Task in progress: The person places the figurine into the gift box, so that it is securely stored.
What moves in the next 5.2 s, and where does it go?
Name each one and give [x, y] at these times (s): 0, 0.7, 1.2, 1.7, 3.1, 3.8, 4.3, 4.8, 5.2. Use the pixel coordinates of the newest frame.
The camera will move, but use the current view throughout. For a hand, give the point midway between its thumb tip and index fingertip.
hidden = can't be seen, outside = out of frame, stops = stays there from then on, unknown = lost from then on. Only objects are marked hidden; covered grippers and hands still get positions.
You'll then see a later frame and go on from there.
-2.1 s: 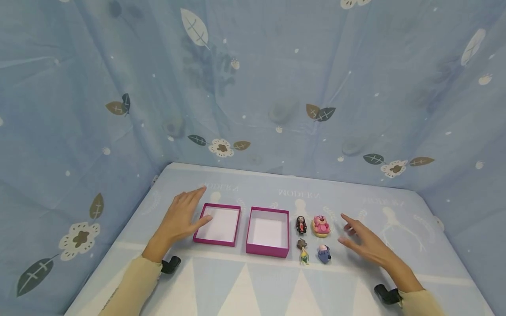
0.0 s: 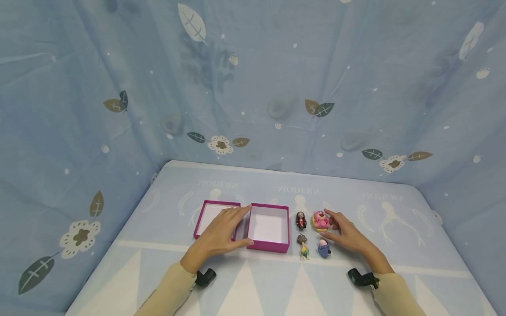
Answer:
pink bear figurine on a yellow base: [321, 221] [320, 221] [321, 221] [321, 221] [324, 219] [318, 215] [307, 215] [300, 214] [290, 215]
right hand: [322, 223] [322, 223] [319, 222] [319, 223] [322, 222] [316, 218] [304, 218] [297, 218] [287, 218]

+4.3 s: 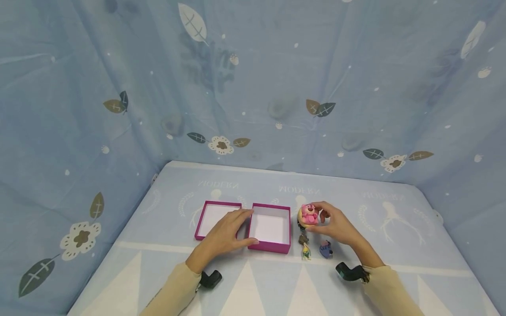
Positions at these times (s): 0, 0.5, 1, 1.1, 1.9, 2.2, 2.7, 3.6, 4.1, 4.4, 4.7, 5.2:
pink bear figurine on a yellow base: [308, 215] [301, 214] [292, 215] [288, 215] [284, 215] [282, 215] [278, 217] stops
right hand: [306, 218] [298, 218] [289, 218] [285, 219] [280, 218] [279, 218] [276, 221] stops

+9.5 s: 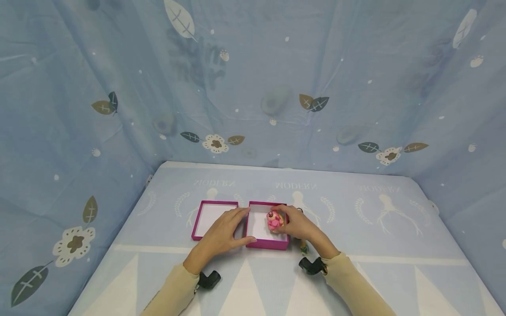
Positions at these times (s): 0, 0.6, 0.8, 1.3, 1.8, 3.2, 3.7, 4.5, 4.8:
right hand: [269, 221] [271, 221] [272, 219] [282, 219] [309, 218] [313, 242] [322, 243] stops

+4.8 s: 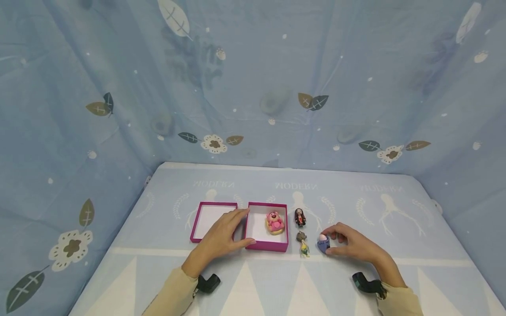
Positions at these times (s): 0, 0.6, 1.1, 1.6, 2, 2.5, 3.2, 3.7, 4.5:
blue figurine with a pale pink top: [323, 243] [324, 242] [324, 242] [324, 243] [325, 242] [325, 236] [321, 229] [311, 223] [291, 219]
right hand: [323, 244] [323, 244] [322, 243] [322, 245] [323, 243] [323, 237] [318, 229] [307, 224] [288, 221]

